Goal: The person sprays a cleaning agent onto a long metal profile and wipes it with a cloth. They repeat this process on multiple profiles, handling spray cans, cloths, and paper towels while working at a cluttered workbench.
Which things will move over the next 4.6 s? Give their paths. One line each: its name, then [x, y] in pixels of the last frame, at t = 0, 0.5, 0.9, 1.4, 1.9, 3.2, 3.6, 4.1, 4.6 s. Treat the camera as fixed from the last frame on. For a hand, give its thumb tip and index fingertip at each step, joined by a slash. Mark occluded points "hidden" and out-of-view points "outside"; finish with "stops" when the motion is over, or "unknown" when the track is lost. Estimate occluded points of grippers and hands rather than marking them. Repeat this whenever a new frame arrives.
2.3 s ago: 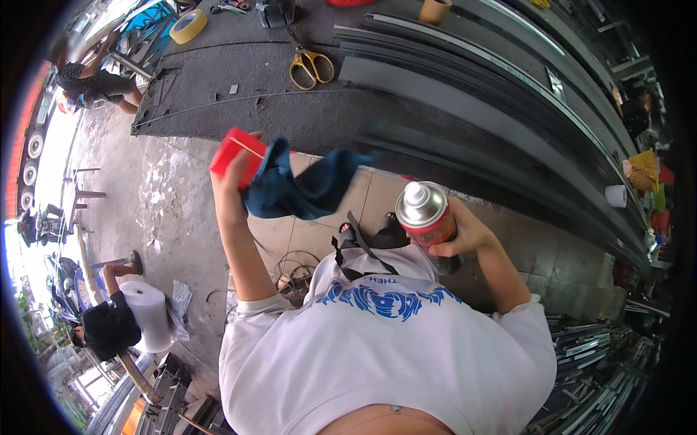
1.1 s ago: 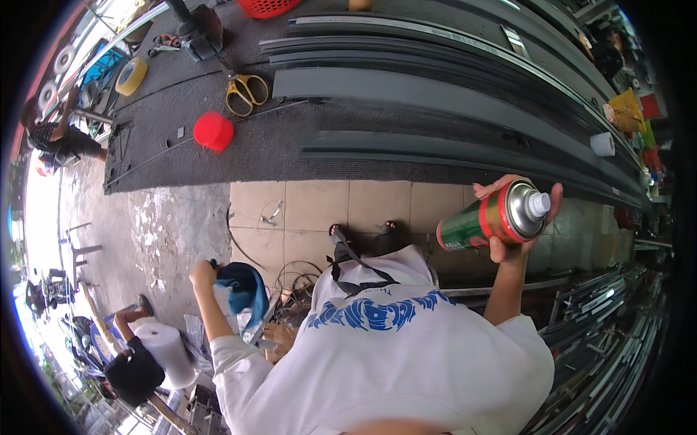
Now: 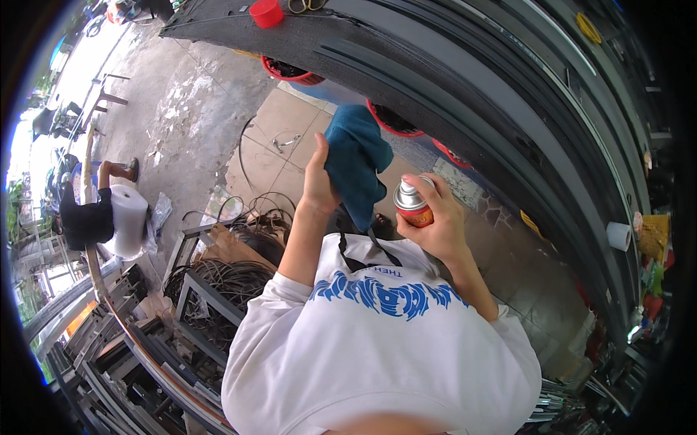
green and red spray can: [415, 204] [414, 219] [418, 192] [358, 186] [226, 113] outside stops
blue cloth: [356, 161] [360, 162] [335, 166] [258, 135] [211, 118] [349, 68] [451, 131] [386, 92] [371, 83]
left hand: [314, 130]/[359, 133] [296, 139]/[356, 136] [272, 151]/[331, 140] unknown
right hand: [402, 217]/[406, 181] [405, 227]/[413, 198] [399, 221]/[392, 196] [351, 195]/[333, 169] [216, 121]/[194, 94] [335, 65]/[373, 53] [444, 125]/[465, 111] [405, 103]/[409, 90] [393, 83]/[406, 72]

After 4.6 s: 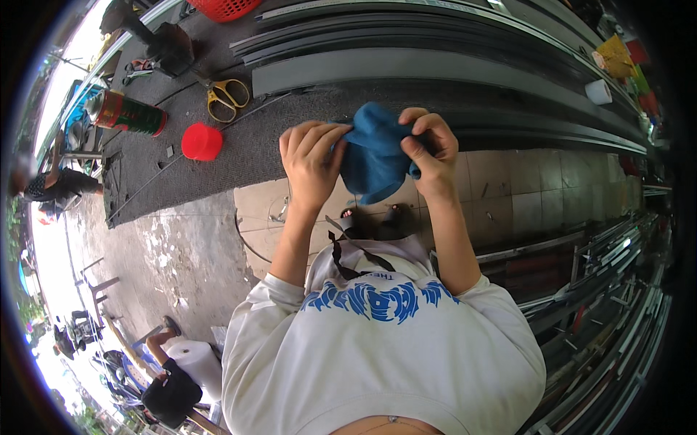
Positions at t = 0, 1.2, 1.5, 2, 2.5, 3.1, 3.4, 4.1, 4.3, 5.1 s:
blue cloth: [377, 153] [489, 130] [414, 116] [555, 136] [543, 137] [543, 138] [536, 151] [468, 141] [505, 151] [380, 112]
left hand: [340, 138]/[341, 128] [353, 128]/[337, 94] [342, 127]/[333, 98] [331, 123]/[327, 99] [462, 104]/[457, 100] [431, 101]/[425, 98] [323, 109]/[316, 101] [320, 114]/[323, 101] [321, 114]/[320, 98] [312, 123]/[302, 89]
right hand: [399, 143]/[404, 125] [515, 115]/[524, 109] [387, 131]/[381, 114] [563, 128]/[563, 113] [544, 139]/[549, 133] [541, 130]/[549, 118] [512, 147]/[514, 134] [444, 137]/[440, 124] [520, 133]/[517, 118] [367, 117]/[363, 103]

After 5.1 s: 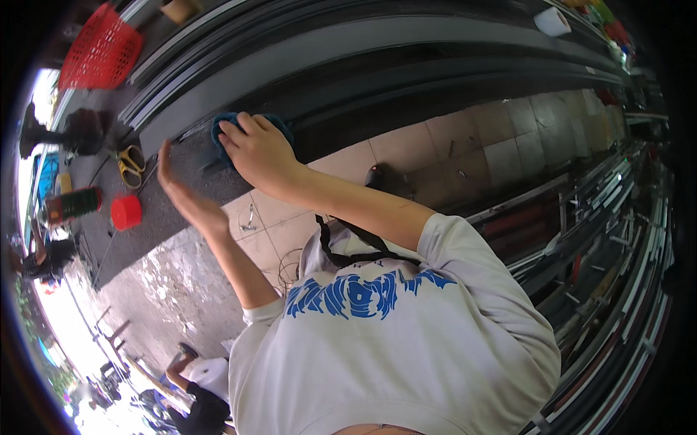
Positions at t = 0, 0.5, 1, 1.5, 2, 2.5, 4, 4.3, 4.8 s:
blue cloth: [253, 130] [441, 101] [526, 88] [532, 87] [542, 91] [574, 84] [515, 101] [473, 122] [415, 114]
left hand: [171, 187]/[165, 148] [236, 124]/[213, 107] [208, 141]/[183, 124] [490, 53]/[480, 30] [488, 55]/[475, 34] [474, 56]/[464, 56] [265, 119]/[239, 115] [246, 140]/[210, 138] [246, 141]/[217, 133]
right hand: [240, 142]/[231, 130] [395, 86]/[411, 64] [527, 64]/[529, 51] [529, 78]/[529, 62] [539, 75]/[538, 65] [573, 77]/[576, 73] [511, 78]/[506, 69] [485, 78]/[482, 75] [358, 124]/[361, 94]

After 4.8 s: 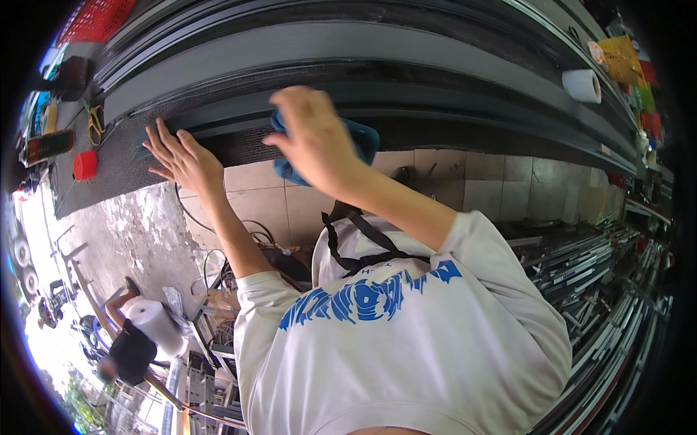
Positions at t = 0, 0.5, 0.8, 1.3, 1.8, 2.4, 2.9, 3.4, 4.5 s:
blue cloth: [343, 144] [408, 150] [357, 136] [154, 181] [305, 207] [548, 221] [596, 133] [614, 144] [632, 166]
left hand: [179, 131]/[159, 116] [154, 153]/[145, 142] [141, 156]/[141, 149] [104, 238]/[106, 220] [282, 200]/[292, 174] [541, 262]/[548, 250] [602, 140]/[598, 136] [599, 145]/[600, 140] [614, 150]/[613, 140]
right hand: [277, 141]/[283, 110] [426, 116]/[425, 105] [339, 111]/[339, 103] [128, 212]/[122, 207] [332, 243]/[345, 220] [557, 243]/[553, 227] [585, 135]/[596, 139] [602, 152]/[607, 146] [629, 162]/[631, 172]

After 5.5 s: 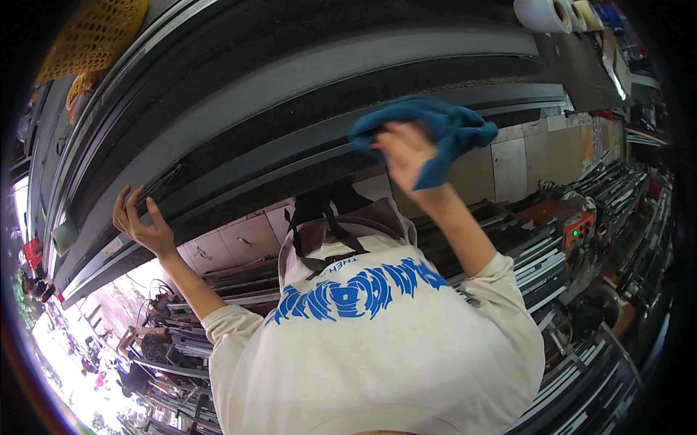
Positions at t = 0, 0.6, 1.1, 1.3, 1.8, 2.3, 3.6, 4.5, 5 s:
blue cloth: [430, 128] [422, 134] [141, 247] [118, 251] [111, 253] [165, 257] [466, 140] [523, 135] [490, 103]
left hand: [147, 195]/[141, 187] [118, 260]/[113, 238] [104, 285]/[101, 275] [95, 275]/[90, 272] [98, 270]/[91, 268] [99, 269]/[92, 268] [154, 182]/[136, 175] stops
right hand: [392, 143]/[385, 134] [411, 142]/[415, 135] [143, 255]/[131, 255] [120, 267]/[110, 266] [111, 274]/[104, 272] [156, 233]/[148, 227] [496, 128]/[488, 118] [545, 135]/[554, 121] [488, 129]/[479, 114]

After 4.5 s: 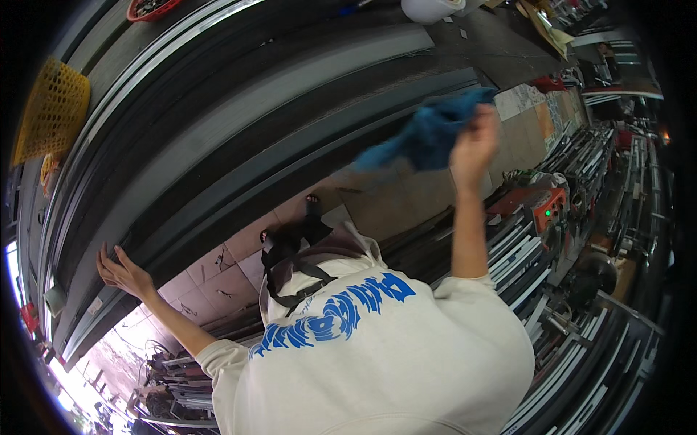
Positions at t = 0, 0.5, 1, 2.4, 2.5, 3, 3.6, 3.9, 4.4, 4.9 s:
green and red spray can: hidden hidden hidden hidden hidden hidden hidden hidden [93, 404] [129, 418]
blue cloth: [433, 133] [388, 112] [485, 81] [123, 383] [125, 390] [117, 400] [101, 381] [99, 379] [103, 370] [128, 383]
left hand: [116, 248]/[102, 243] [116, 249]/[102, 242] [117, 249]/[103, 242] [130, 392]/[127, 388] [130, 400]/[128, 394] [115, 398]/[109, 393] [101, 382]/[98, 375] [98, 381]/[98, 373] [105, 377]/[110, 372] [131, 386]/[141, 383]
right hand: [459, 124]/[464, 107] [393, 139]/[376, 127] [480, 103]/[476, 91] [107, 382]/[108, 378] [100, 377]/[100, 371] [64, 375]/[59, 365] unknown

